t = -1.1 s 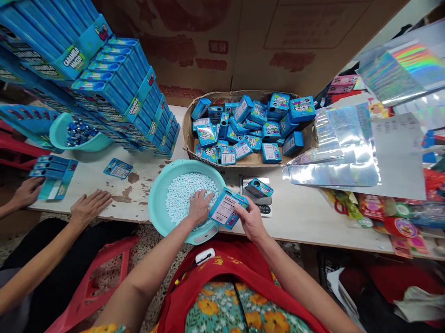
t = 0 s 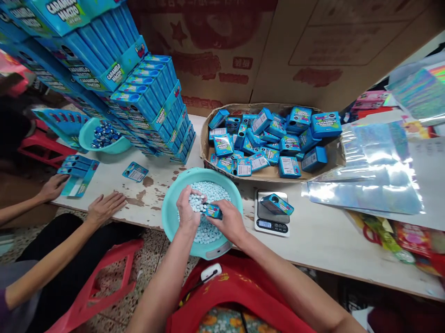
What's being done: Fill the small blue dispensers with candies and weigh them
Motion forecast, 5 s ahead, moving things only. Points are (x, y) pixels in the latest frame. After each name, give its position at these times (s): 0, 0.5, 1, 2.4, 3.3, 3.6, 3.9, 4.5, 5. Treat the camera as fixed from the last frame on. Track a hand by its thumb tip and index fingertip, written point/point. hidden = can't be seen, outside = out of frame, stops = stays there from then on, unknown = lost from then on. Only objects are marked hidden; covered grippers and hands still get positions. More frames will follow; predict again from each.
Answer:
small blue candy dispenser: (212, 211) (212, 210) (212, 209) (229, 205) (215, 210) (217, 206) (214, 207) (213, 209) (332, 230)
right hand: (208, 218)/(209, 207) (209, 217)/(210, 205) (211, 216)/(212, 204) (226, 211)/(230, 200) (213, 219)/(213, 207) (213, 215)/(214, 203) (211, 214)/(211, 203) (211, 216)/(212, 205) (333, 234)/(344, 231)

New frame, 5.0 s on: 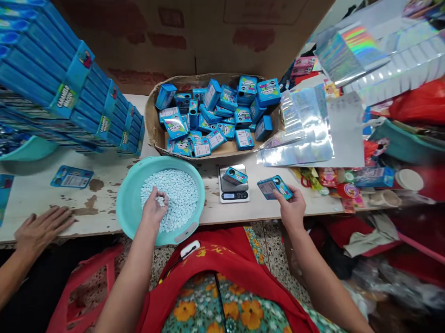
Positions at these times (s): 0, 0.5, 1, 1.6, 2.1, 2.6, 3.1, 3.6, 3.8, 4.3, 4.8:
small blue candy dispenser: (235, 176) (237, 177) (181, 199) (178, 197) (179, 190) (234, 175) (234, 175) (234, 175) (234, 175) (238, 176) (191, 188)
left hand: (157, 186)/(160, 194) (166, 184)/(169, 192) (135, 179)/(150, 191) (135, 177)/(146, 183) (133, 182)/(148, 172) (193, 201)/(191, 194) (168, 204)/(168, 205) (166, 200)/(165, 203) (170, 201)/(167, 199) (181, 200)/(178, 195) (160, 184)/(171, 179)
right hand: (274, 192)/(283, 187) (237, 183)/(245, 173) (175, 208)/(176, 195) (173, 204)/(175, 191) (180, 200)/(183, 186) (240, 182)/(249, 169) (263, 206)/(264, 202) (258, 223)/(259, 219) (256, 220)/(256, 217) (241, 185)/(247, 173) (192, 197)/(191, 185)

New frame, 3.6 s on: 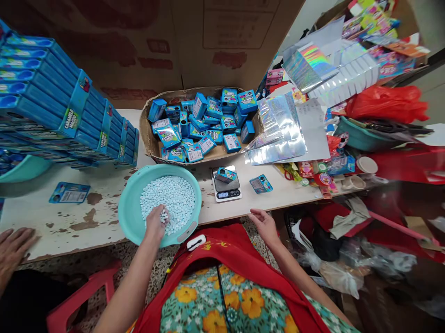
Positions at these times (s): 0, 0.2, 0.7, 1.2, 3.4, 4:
small blue candy dispenser: (261, 184) (261, 184) (261, 184) (261, 184) (226, 175) (227, 177)
small blue candy dispenser: (225, 175) (225, 175) (229, 176) (189, 190) (97, 212) (97, 212)
left hand: (166, 204)/(165, 207) (170, 204)/(167, 203) (181, 202)/(177, 198) (161, 188)/(171, 183) (127, 187)/(109, 180) (193, 147)/(192, 136)
right hand: (250, 214)/(251, 212) (248, 212)/(249, 210) (232, 183)/(237, 173) (190, 196)/(188, 186) (225, 175)/(227, 168) (259, 181)/(263, 171)

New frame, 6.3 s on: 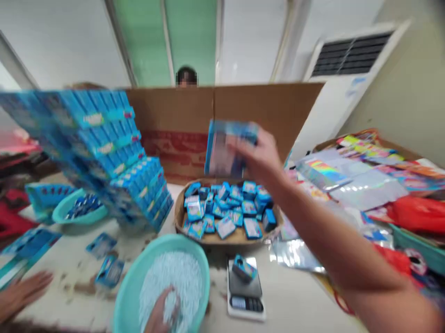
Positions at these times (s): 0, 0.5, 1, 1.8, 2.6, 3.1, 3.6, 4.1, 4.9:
small blue candy dispenser: (231, 150) (196, 267) (184, 275) (183, 273) (183, 276) (185, 274) (193, 264) (187, 271) (183, 280)
right hand: (225, 165)/(228, 162) (190, 275)/(195, 262) (180, 283)/(181, 270) (178, 281)/(180, 268) (176, 282)/(179, 268) (179, 283)/(181, 268) (188, 269)/(193, 257) (183, 277)/(187, 266) (176, 291)/(180, 277)

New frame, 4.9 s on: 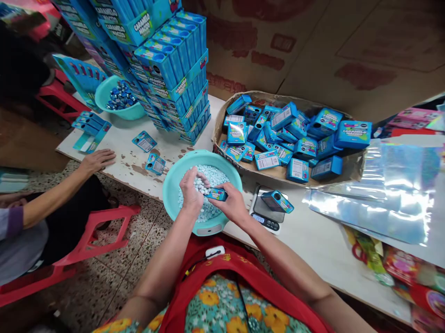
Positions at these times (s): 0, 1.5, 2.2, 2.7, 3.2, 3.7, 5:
small blue candy dispenser: (277, 201) (277, 201) (271, 195) (217, 192) (271, 200) (284, 201) (279, 203)
small blue candy dispenser: (216, 193) (322, 235) (323, 239) stops
left hand: (196, 169)/(198, 177) (213, 198)/(208, 198) (211, 175)/(210, 186) (193, 167)/(204, 174) (202, 195)/(194, 190) (210, 191)/(206, 193) (209, 201)/(208, 202)
right hand: (210, 200)/(214, 192) (319, 238)/(329, 236) (268, 201)/(275, 193) (214, 199)/(217, 189) (268, 203)/(274, 197) (304, 222)/(312, 215) (284, 211)/(295, 201)

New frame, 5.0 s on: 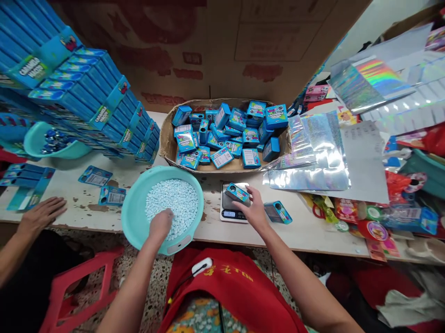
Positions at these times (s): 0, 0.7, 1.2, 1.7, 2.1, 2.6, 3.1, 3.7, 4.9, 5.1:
small blue candy dispenser: (237, 193) (204, 197) (120, 174) (121, 180) (121, 180) (121, 180) (121, 180) (121, 180) hidden hidden
small blue candy dispenser: (278, 212) (278, 212) (278, 212) (274, 201) (240, 192) (239, 193) (240, 192) (182, 206) (239, 195) (239, 195)
left hand: (174, 216)/(174, 216) (188, 197)/(192, 183) (118, 179)/(105, 173) (128, 175)/(124, 173) (197, 206)/(195, 205) (166, 199)/(170, 201) (167, 196)/(167, 202) (146, 183)/(155, 192) (173, 203)/(171, 198) (178, 202)/(177, 198)
right hand: (238, 200)/(246, 188) (199, 204)/(201, 192) (230, 186)/(238, 171) (268, 204)/(276, 199) (246, 195)/(253, 184) (260, 198)/(262, 195) (243, 198)/(252, 185) (173, 214)/(176, 200) (252, 200)/(259, 190) (270, 204)/(272, 201)

